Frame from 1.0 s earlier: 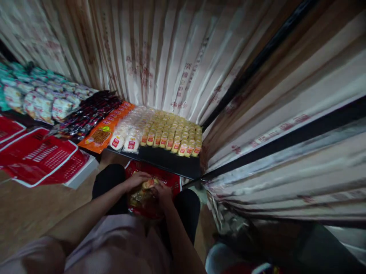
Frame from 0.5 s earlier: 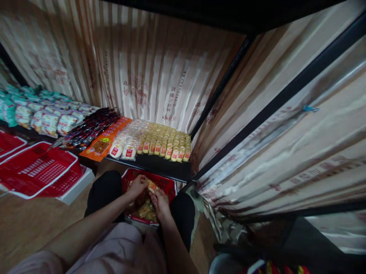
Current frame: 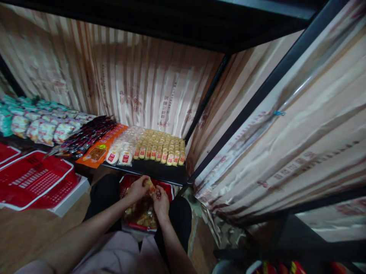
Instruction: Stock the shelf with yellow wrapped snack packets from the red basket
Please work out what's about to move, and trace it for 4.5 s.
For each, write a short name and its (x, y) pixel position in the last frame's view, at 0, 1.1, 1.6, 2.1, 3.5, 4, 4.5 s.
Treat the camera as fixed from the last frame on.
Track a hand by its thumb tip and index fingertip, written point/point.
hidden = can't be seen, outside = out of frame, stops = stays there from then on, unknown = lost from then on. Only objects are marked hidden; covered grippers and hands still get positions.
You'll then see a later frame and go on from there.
yellow wrapped snack packet: (150, 186) (185, 161) (184, 162) stops
left hand: (147, 185)/(149, 180) (185, 160)/(188, 159) unknown
right hand: (155, 193)/(156, 186) (180, 170)/(184, 164) (178, 167)/(182, 162) (180, 168)/(185, 163) (140, 199)/(138, 198) unknown

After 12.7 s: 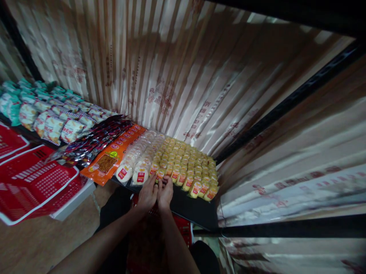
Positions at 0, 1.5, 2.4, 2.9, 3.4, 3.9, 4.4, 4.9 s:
yellow wrapped snack packet: hidden hidden hidden hidden hidden (147, 220) (167, 200) (170, 182)
left hand: (155, 186)/(158, 175) (152, 192)/(157, 183) unknown
right hand: (161, 180)/(163, 178) (160, 179)/(158, 179) (142, 231)/(143, 230) unknown

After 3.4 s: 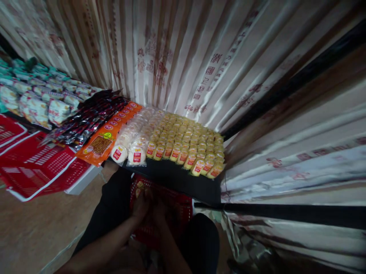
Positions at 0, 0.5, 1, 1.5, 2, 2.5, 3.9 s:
yellow wrapped snack packet: hidden (147, 197) (164, 179) (168, 162) (169, 157) (168, 156) (166, 157)
right hand: (153, 200)/(151, 195) (150, 206)/(147, 199) (164, 187)/(164, 179) (168, 165)/(169, 162) (169, 162)/(170, 163) (169, 163)/(170, 158) (171, 165)/(169, 156)

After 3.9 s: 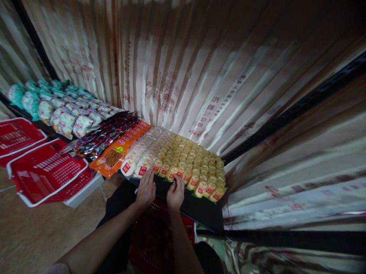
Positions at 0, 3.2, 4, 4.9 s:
yellow wrapped snack packet: hidden (156, 229) (163, 230) (176, 197)
left hand: (153, 184)/(155, 172) (149, 232)/(154, 220) (151, 230)/(160, 215) (172, 196)/(173, 183)
right hand: (176, 184)/(174, 175) (162, 228)/(159, 229) (170, 235)/(168, 228) (175, 201)/(177, 196)

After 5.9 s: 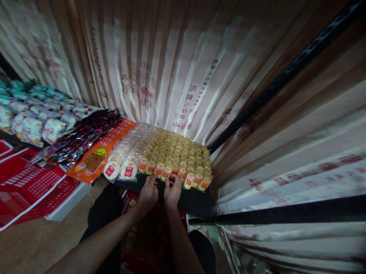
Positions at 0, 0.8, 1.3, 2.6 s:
left hand: (154, 188)/(159, 176) (125, 182)/(129, 172) (116, 174)/(115, 161) (119, 171)/(115, 158)
right hand: (168, 177)/(170, 176) (159, 181)/(159, 177) (133, 181)/(133, 174) (128, 175)/(132, 167)

